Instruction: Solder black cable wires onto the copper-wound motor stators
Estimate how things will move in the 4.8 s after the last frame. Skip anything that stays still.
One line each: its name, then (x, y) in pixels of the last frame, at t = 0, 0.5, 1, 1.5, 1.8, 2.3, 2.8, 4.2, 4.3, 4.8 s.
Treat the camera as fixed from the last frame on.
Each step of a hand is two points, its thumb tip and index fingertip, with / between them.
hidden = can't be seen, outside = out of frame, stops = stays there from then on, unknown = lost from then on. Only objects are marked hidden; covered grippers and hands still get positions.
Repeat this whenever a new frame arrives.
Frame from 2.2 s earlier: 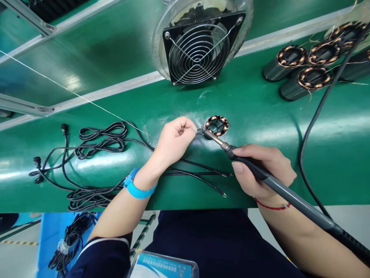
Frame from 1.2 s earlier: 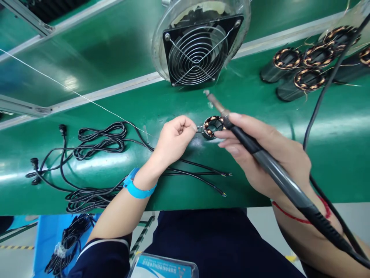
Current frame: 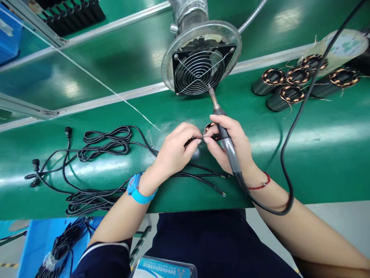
soldering iron: (227, 142) (228, 141) (225, 137) (264, 170) (259, 181) (253, 180) (255, 179) (257, 182) (263, 178) (224, 151)
thin silver solder wire: (116, 94) (116, 107) (117, 110) (119, 115) (123, 118) (125, 118) (125, 118) (122, 105) (120, 109) (118, 112)
left hand: (198, 139)/(201, 143) (191, 139)/(193, 141) (194, 139)/(195, 141) (192, 141)/(194, 141) (192, 139)/(194, 141) (192, 141)/(194, 140) (192, 139)/(194, 140) (192, 136)/(196, 138) (194, 138)/(197, 139) (197, 138)/(198, 141)
right hand: (204, 138)/(203, 118) (217, 139)/(204, 122) (205, 132)/(201, 117) (229, 153)/(233, 139) (228, 163)/(224, 157) (225, 164)/(222, 157) (229, 163)/(224, 156) (226, 167)/(223, 159) (230, 160)/(237, 142) (207, 141)/(201, 124)

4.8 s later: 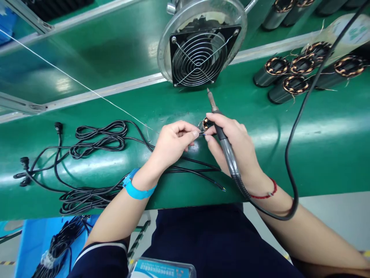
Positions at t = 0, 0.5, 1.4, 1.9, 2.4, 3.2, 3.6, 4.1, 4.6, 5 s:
soldering iron: (225, 145) (228, 143) (240, 165) (251, 155) (229, 137) (273, 182) (268, 181) (265, 170) (247, 134) (234, 137)
thin silver solder wire: (111, 103) (116, 99) (116, 93) (117, 98) (119, 105) (129, 111) (133, 114) (132, 113) (128, 111) (122, 106)
left hand: (197, 132)/(198, 135) (197, 133)/(203, 137) (189, 130)/(194, 132) (190, 134)/(196, 136) (193, 133)/(196, 135) (196, 135)/(200, 137) stops
right hand: (207, 135)/(202, 116) (207, 134)/(203, 113) (210, 153)/(206, 148) (225, 142)/(216, 131) (210, 127)/(201, 113) (238, 166)/(237, 157) (234, 164)/(232, 157) (232, 156)/(232, 144) (219, 131)/(213, 107) (213, 135)/(210, 117)

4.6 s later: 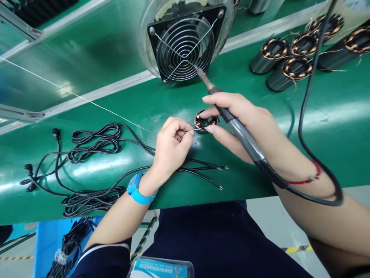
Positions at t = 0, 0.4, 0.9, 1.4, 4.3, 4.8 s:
soldering iron: (238, 130) (225, 133) (216, 131) (218, 136) hidden hidden
copper-wound motor stator: (206, 121) (203, 122) (203, 124) (204, 132) (144, 99) (144, 99)
black coiled cable: (97, 141) (92, 141) (85, 143) (84, 143) (69, 131) (69, 131)
thin silver solder wire: (113, 114) (105, 109) (87, 109) (82, 105) hidden hidden
bunch of copper-wound stators: hidden hidden hidden hidden (111, 60) (121, 61)
left hand: (189, 132)/(192, 134) (189, 132)/(192, 134) (185, 129)/(182, 133) (193, 130)/(186, 135) (80, 51)/(70, 50) (114, 62)/(93, 26)
right hand: (209, 128)/(199, 103) (205, 132)/(198, 113) (202, 131)/(190, 113) (201, 137)/(192, 118) unknown

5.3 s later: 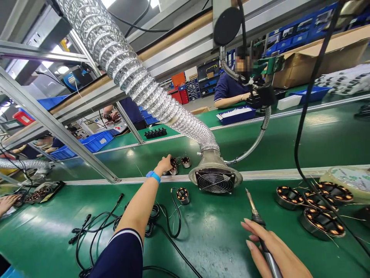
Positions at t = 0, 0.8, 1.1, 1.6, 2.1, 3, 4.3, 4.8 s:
soldering iron: (262, 239) outside outside outside (320, 262) outside outside outside
thin silver solder wire: hidden hidden hidden hidden hidden (163, 211) (142, 186) (141, 188)
bunch of copper-wound stators: (172, 165) (221, 205) (266, 241) (267, 216) stops
pair of copper-wound stators: hidden hidden hidden (181, 165) (178, 166) (172, 175) (287, 231) (287, 231)
right hand: (253, 242)/(244, 221) (308, 252)/(298, 230) (365, 255)/outside (323, 254)/(326, 233) (294, 241)/(283, 219) (327, 255)/(327, 237) (271, 248)/(265, 223) (268, 248)/(263, 225)

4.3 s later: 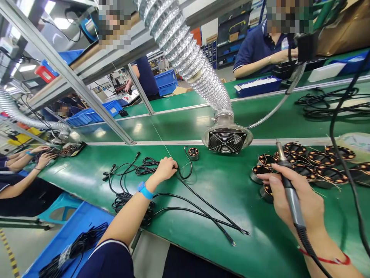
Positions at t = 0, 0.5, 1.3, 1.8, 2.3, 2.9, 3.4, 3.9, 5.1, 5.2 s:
soldering iron: (291, 198) (289, 198) (278, 207) (283, 203) (242, 195) (239, 198) (238, 200) (244, 195) (262, 192) (260, 193)
thin silver solder wire: (161, 141) (160, 142) (145, 161) (168, 141) (159, 140) (168, 140) (170, 140) hidden (173, 143) (173, 143)
copper-wound motor stator: (267, 192) (267, 192) (267, 191) (268, 190) (228, 188) (228, 191) (227, 191) (233, 187) (234, 183) (234, 183)
left hand: (174, 169)/(177, 169) (171, 167)/(179, 164) (184, 232)/(176, 236) (230, 195)/(228, 204) (218, 175)/(218, 181) (227, 185)/(219, 185) (225, 180)/(220, 189) (226, 189)/(223, 197) (221, 192)/(219, 194) (222, 186)/(223, 193)
right hand: (268, 174)/(267, 162) (266, 175)/(265, 164) (256, 184)/(250, 170) (274, 195)/(266, 189) (234, 191)/(226, 181) (226, 195)/(222, 180) (225, 195)/(221, 180) (229, 191)/(228, 175) (235, 183)/(242, 168) (233, 184)/(240, 169)

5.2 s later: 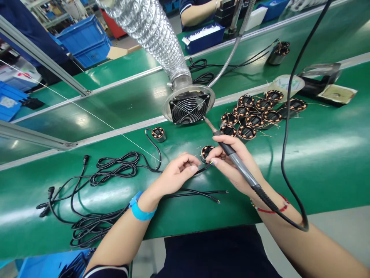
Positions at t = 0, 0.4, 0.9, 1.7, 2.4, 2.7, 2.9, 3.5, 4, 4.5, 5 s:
soldering iron: (238, 161) (228, 165) (228, 157) (248, 171) (241, 170) (240, 168) (235, 167) (217, 161) (213, 159) (220, 156) (214, 154)
thin silver solder wire: (119, 135) (121, 134) (118, 140) (124, 146) (128, 149) (129, 149) (128, 149) (124, 146) (121, 144) (127, 136) (128, 140)
left hand: (199, 165)/(201, 169) (202, 164)/(203, 178) (197, 164)/(193, 168) (193, 157)/(193, 160) (193, 155)/(192, 159) (193, 155)/(192, 159) (194, 155)/(193, 159) (194, 154)/(193, 158) (191, 155)/(189, 157) (192, 159)/(193, 162) (191, 158)/(192, 161)
right hand: (210, 159)/(213, 140) (205, 164)/(206, 145) (211, 154)/(211, 138) (224, 164)/(219, 158) (223, 165)/(216, 161) (223, 164)/(218, 157) (216, 162)/(213, 151) (204, 155)/(195, 141) (199, 157)/(196, 142) (204, 156)/(201, 140) (203, 152)/(197, 138)

